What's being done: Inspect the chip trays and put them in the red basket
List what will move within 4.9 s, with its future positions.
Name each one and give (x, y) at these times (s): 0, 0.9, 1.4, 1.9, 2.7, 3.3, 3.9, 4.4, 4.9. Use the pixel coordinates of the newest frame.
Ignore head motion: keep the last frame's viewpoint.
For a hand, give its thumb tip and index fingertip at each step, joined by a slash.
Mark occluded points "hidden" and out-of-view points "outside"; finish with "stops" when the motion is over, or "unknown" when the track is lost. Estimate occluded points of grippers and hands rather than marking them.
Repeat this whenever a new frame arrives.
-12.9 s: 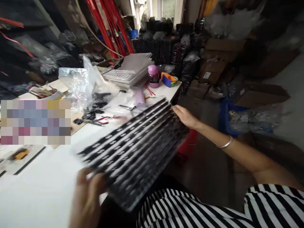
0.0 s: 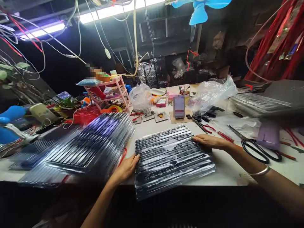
black chip tray: hidden (164, 166) (164, 166) (164, 166) (162, 144) (153, 138) (153, 138) (164, 146) (170, 151)
black chip tray with white paper label: (172, 158) (132, 152) (113, 142) (93, 131) stops
clear plastic tray lid: hidden (164, 165) (164, 165) (164, 165) (162, 142) (153, 137) (153, 137) (160, 139) (215, 107)
clear plastic tray lid: (172, 156) (133, 150) (113, 140) (93, 130) stops
right hand: (159, 139)/(166, 144) (139, 118)/(137, 120) (95, 109)/(94, 113) (182, 150)/(179, 147) (170, 155)/(167, 146) (169, 153)/(165, 144) unknown

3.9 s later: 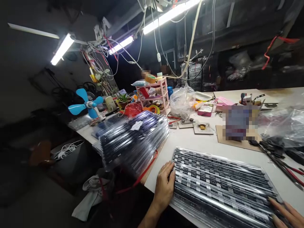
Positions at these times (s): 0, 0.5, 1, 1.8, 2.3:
black chip tray: (221, 187) (240, 205) (247, 213) outside outside
clear plastic tray lid: (221, 185) (246, 202) outside hidden hidden
left hand: (142, 170)/(142, 161) (139, 164)/(140, 156) (137, 163)/(139, 154) (144, 175)/(140, 159) (143, 172)/(139, 157)

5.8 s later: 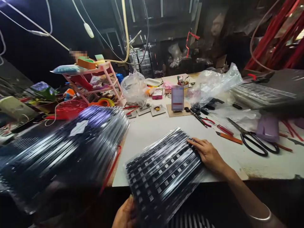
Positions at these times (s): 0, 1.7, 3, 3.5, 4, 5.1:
black chip tray: (164, 174) (121, 195) (34, 162) (32, 163) (29, 165) (29, 165)
black chip tray with white paper label: (71, 139) (71, 139) (71, 139) (71, 139) (71, 139) (164, 152)
clear plastic tray lid: (164, 173) (121, 194) (34, 160) (32, 161) (29, 163) (29, 163)
clear plastic tray lid: (71, 137) (71, 137) (71, 137) (71, 137) (71, 137) (163, 149)

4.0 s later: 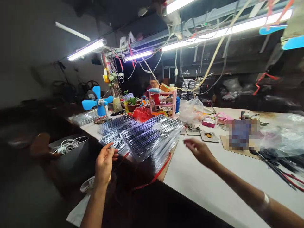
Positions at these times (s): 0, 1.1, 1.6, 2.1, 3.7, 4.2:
black chip tray with white paper label: (153, 133) (244, 209) (219, 182) (227, 187) (251, 202) (251, 202)
clear plastic tray lid: (153, 132) (240, 206) (218, 179) (227, 186) (141, 108) (144, 136)
left hand: (81, 145)/(81, 141) (160, 168)/(159, 169) (159, 167)/(155, 166) (154, 165)/(156, 163) (130, 135)/(131, 137) (132, 136)/(135, 135)

